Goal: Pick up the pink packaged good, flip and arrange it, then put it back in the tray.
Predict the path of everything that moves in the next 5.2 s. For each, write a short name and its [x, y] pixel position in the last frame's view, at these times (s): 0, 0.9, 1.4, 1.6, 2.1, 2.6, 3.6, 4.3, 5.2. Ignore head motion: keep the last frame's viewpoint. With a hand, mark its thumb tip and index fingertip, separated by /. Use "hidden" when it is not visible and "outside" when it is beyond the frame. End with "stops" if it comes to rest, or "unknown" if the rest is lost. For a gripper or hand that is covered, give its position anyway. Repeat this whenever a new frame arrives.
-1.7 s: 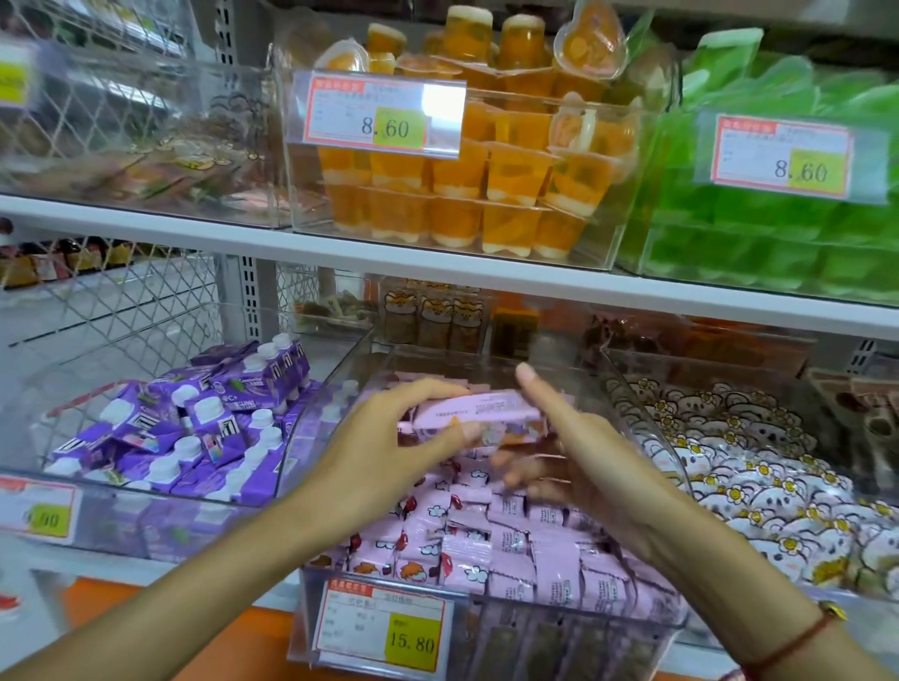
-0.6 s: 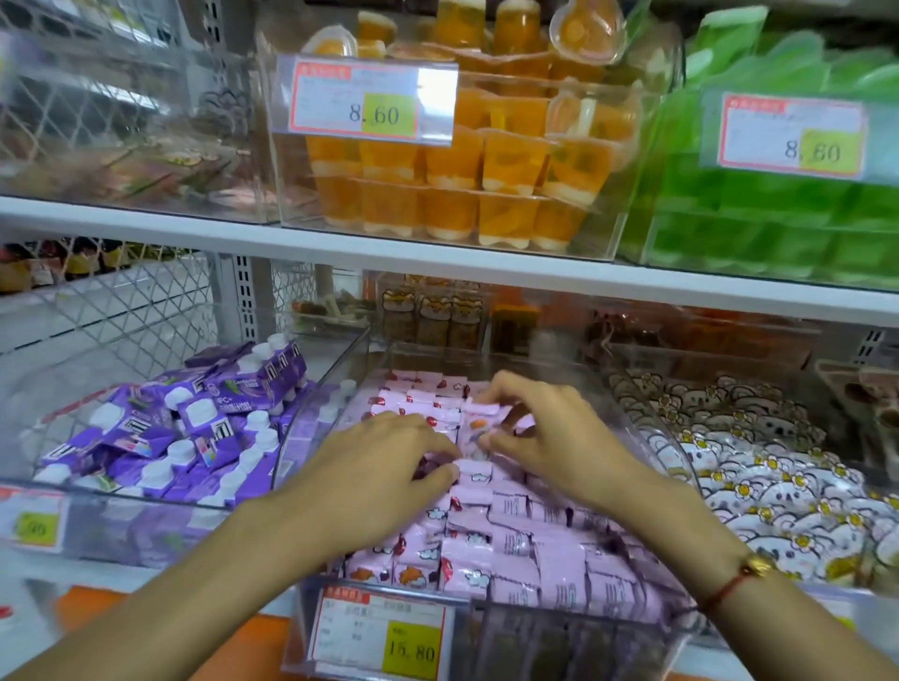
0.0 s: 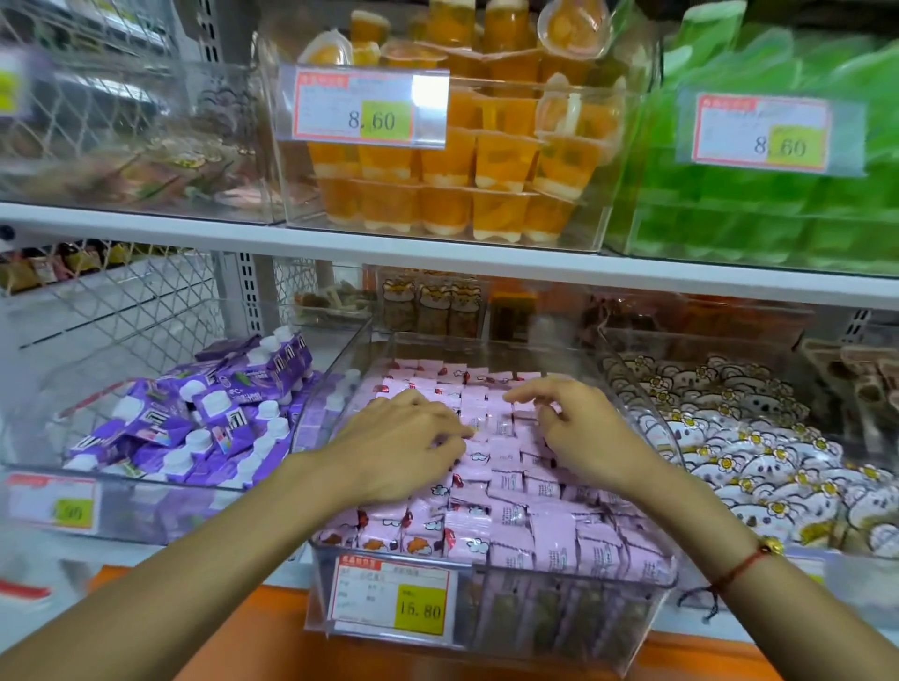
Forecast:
pink wrapped snack bar: hidden [475, 416] [461, 354] [432, 355] [476, 381] [501, 363] [477, 378] [465, 391] hidden
left hand: [459, 431]/[474, 427] [484, 411]/[482, 412] [428, 305]/[429, 312] [380, 326]/[384, 328] [445, 336]/[437, 318] [479, 404]/[464, 386] [487, 390]/[467, 339] [439, 378]/[475, 376] [484, 339]/[471, 346]
right hand: [541, 397]/[502, 390] [473, 440]/[458, 430] [472, 448]/[458, 429] [485, 407]/[482, 386] [492, 366]/[483, 384] [518, 354]/[528, 332] [486, 449]/[475, 424] [484, 424]/[470, 409] [476, 419]/[463, 418]

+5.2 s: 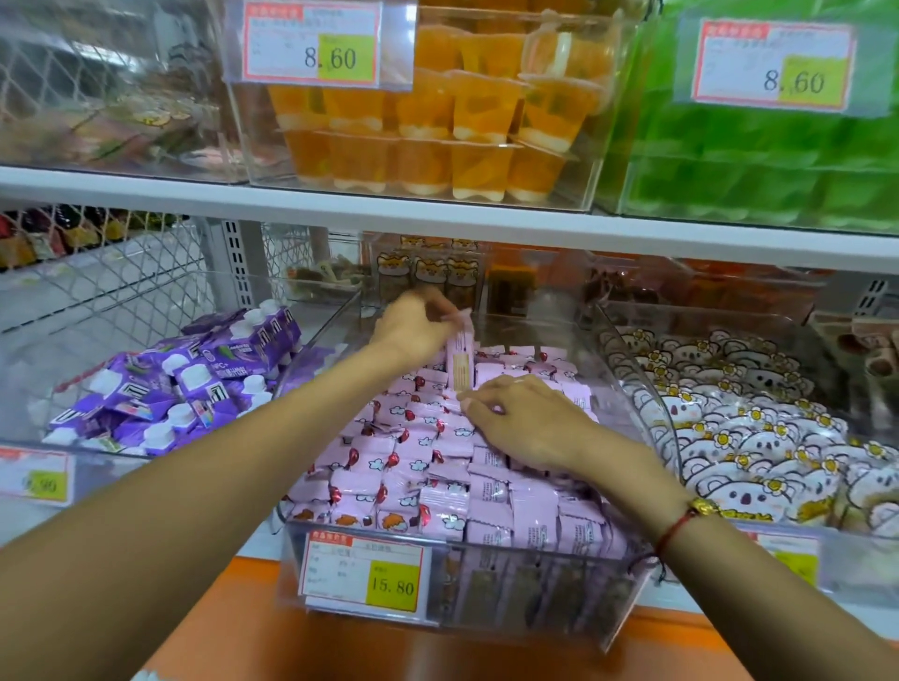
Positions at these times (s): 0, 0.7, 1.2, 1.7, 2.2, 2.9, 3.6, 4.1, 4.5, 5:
pink wrapped snack bar: [461, 359] [459, 347] [475, 348] [483, 326] [452, 320] [455, 375] hidden hidden hidden hidden
pink wrapped snack bar: hidden hidden hidden hidden hidden hidden hidden [490, 381] [486, 371] [518, 319]
left hand: [472, 310]/[459, 318] [404, 319]/[419, 319] [451, 325]/[444, 300] [469, 346]/[460, 270] [466, 329]/[447, 311] [441, 362]/[473, 352] [468, 398]/[474, 369] [465, 402]/[469, 373] [468, 396]/[466, 351] [481, 361]/[477, 316]
right hand: [461, 393]/[450, 392] [457, 365]/[489, 300] [501, 323]/[484, 359] [491, 321]/[495, 305] [467, 390]/[455, 373] [470, 402]/[456, 379] [501, 367]/[486, 353] [490, 369]/[483, 372] [484, 361]/[484, 368] [569, 284]/[564, 285]

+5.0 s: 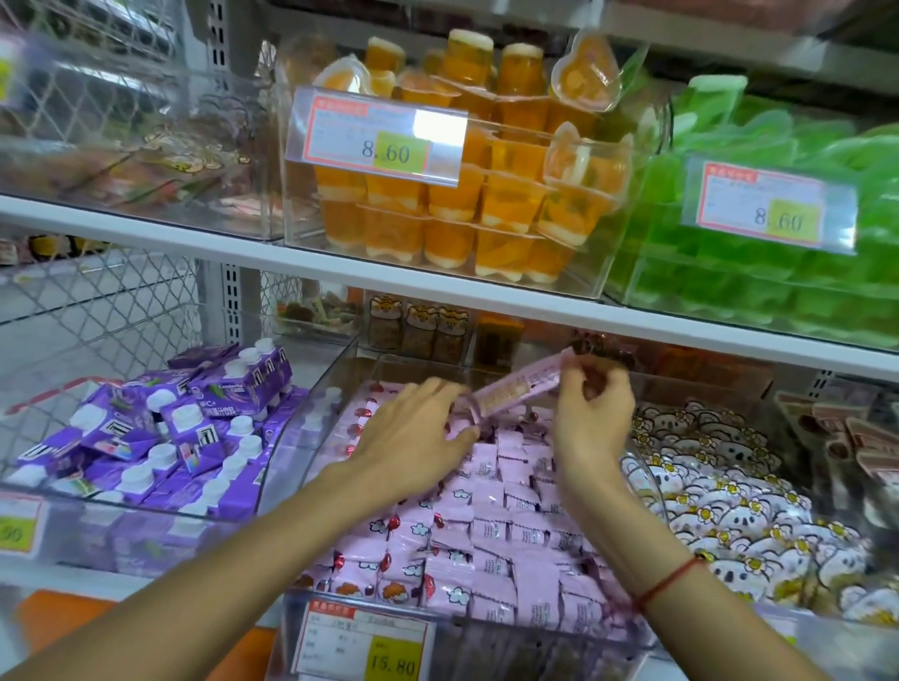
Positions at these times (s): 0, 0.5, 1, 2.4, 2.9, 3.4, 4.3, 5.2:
pink wrapped snack bar: [520, 385] [490, 391] [510, 388] [478, 429] hidden hidden hidden hidden
pink wrapped snack bar: hidden hidden hidden hidden [484, 462] [492, 430] [480, 419] [506, 422]
left hand: [481, 423]/[478, 376] [482, 379]/[477, 393] [470, 363]/[471, 400] [459, 440]/[468, 412] [479, 466]/[468, 442] [474, 473]/[464, 441] [476, 387]/[476, 406] [464, 464]/[467, 445]
right hand: [570, 356]/[564, 356] [550, 366]/[555, 372] [499, 406]/[520, 382] [503, 441]/[471, 435] [476, 453]/[485, 449] [501, 387]/[501, 386] [512, 397]/[518, 359] [495, 417]/[519, 374]

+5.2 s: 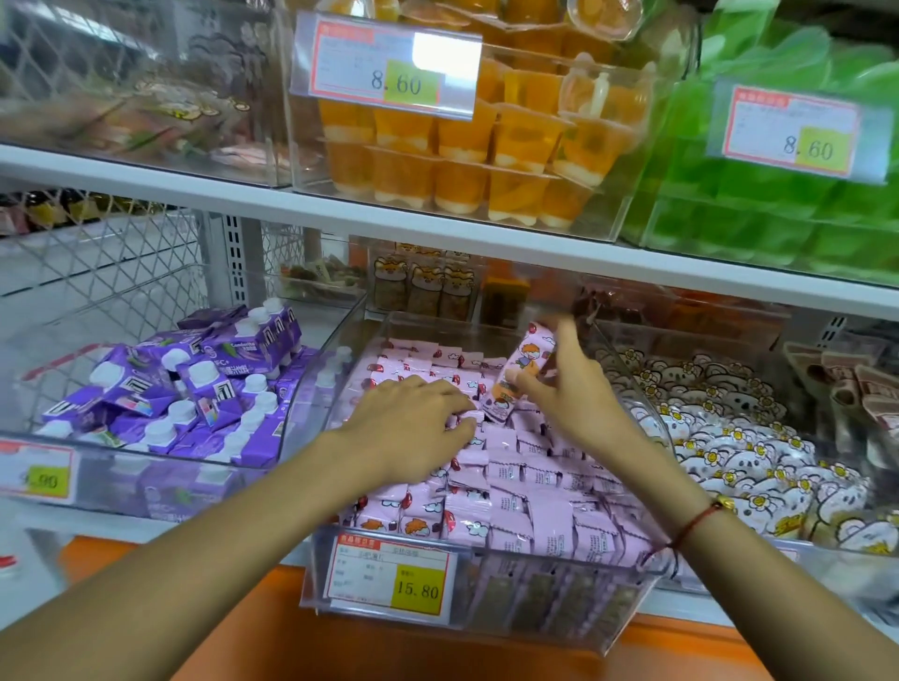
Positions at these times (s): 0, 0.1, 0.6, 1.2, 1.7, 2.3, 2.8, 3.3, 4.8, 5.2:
pink wrapped snack bar: [518, 372] [514, 377] [498, 390] hidden hidden hidden hidden hidden hidden hidden
pink wrapped snack bar: hidden hidden hidden hidden [496, 431] [553, 355] [508, 345] [507, 372] [499, 402] hidden
left hand: [477, 413]/[478, 397] [477, 412]/[477, 395] [476, 412]/[474, 394] [479, 431]/[494, 414] [476, 435]/[500, 425] [490, 407]/[487, 372] [473, 334]/[481, 358] [494, 327]/[495, 378] [482, 425]/[491, 392] [483, 439]/[482, 416]
right hand: [508, 368]/[531, 324] [502, 387]/[516, 344] [488, 399]/[487, 368] [499, 390]/[499, 395] [492, 421]/[487, 419] [610, 312]/[590, 324] [599, 315]/[566, 335] [500, 387]/[493, 345] [504, 404]/[501, 398] [486, 430]/[494, 435]

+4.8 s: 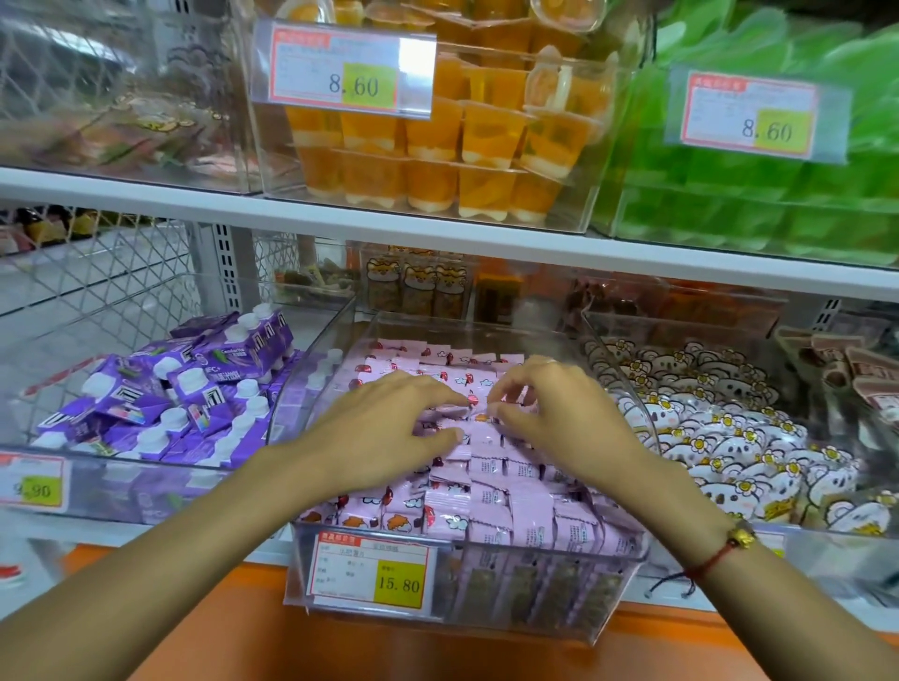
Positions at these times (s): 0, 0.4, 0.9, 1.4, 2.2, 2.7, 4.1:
pink wrapped snack bar: hidden [484, 435] [529, 353] [484, 342] [503, 379] [486, 415] hidden
left hand: [464, 421]/[474, 387] [466, 434]/[467, 412] [467, 374]/[480, 363] [446, 327]/[460, 355] [465, 434]/[450, 436] [466, 433]/[465, 415] [491, 470]/[472, 432]
right hand: [487, 399]/[485, 394] [469, 426]/[477, 431] [590, 306]/[578, 312] [541, 318]/[550, 280] [509, 362]/[524, 333] [479, 420]/[473, 389] [470, 460]/[470, 447]

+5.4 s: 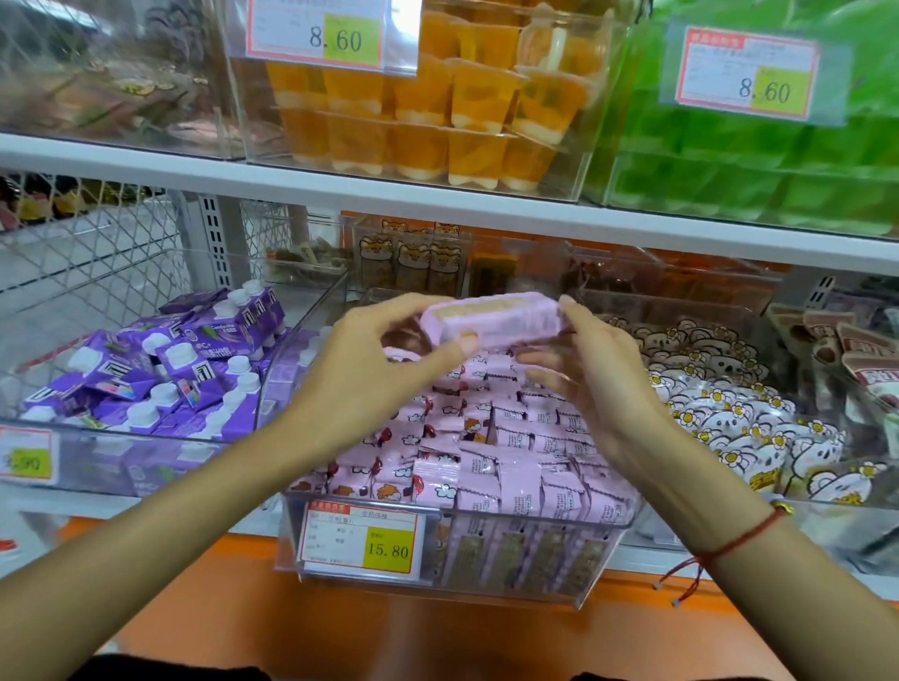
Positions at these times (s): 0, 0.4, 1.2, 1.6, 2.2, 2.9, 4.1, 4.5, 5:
pink wrapped snack bar: [492, 322] [456, 349] [496, 376] [474, 426] hidden hidden hidden hidden hidden
pink wrapped snack bar: hidden hidden hidden hidden [483, 450] [516, 362] [516, 359] [496, 376] [474, 451]
left hand: [473, 341]/[473, 317] [454, 290]/[453, 355] [447, 417]/[445, 418] [447, 415]/[443, 418] [478, 454]/[477, 411] [482, 467]/[464, 417] [461, 400]/[461, 401] [467, 450]/[443, 450] [470, 452]/[463, 443]
right hand: [561, 299]/[531, 314] [445, 372]/[450, 289] [475, 377]/[513, 330] [473, 415]/[463, 414] [455, 458]/[458, 448] [560, 284]/[539, 313] [506, 346]/[503, 331] [494, 359]/[515, 316] [471, 440]/[452, 429]

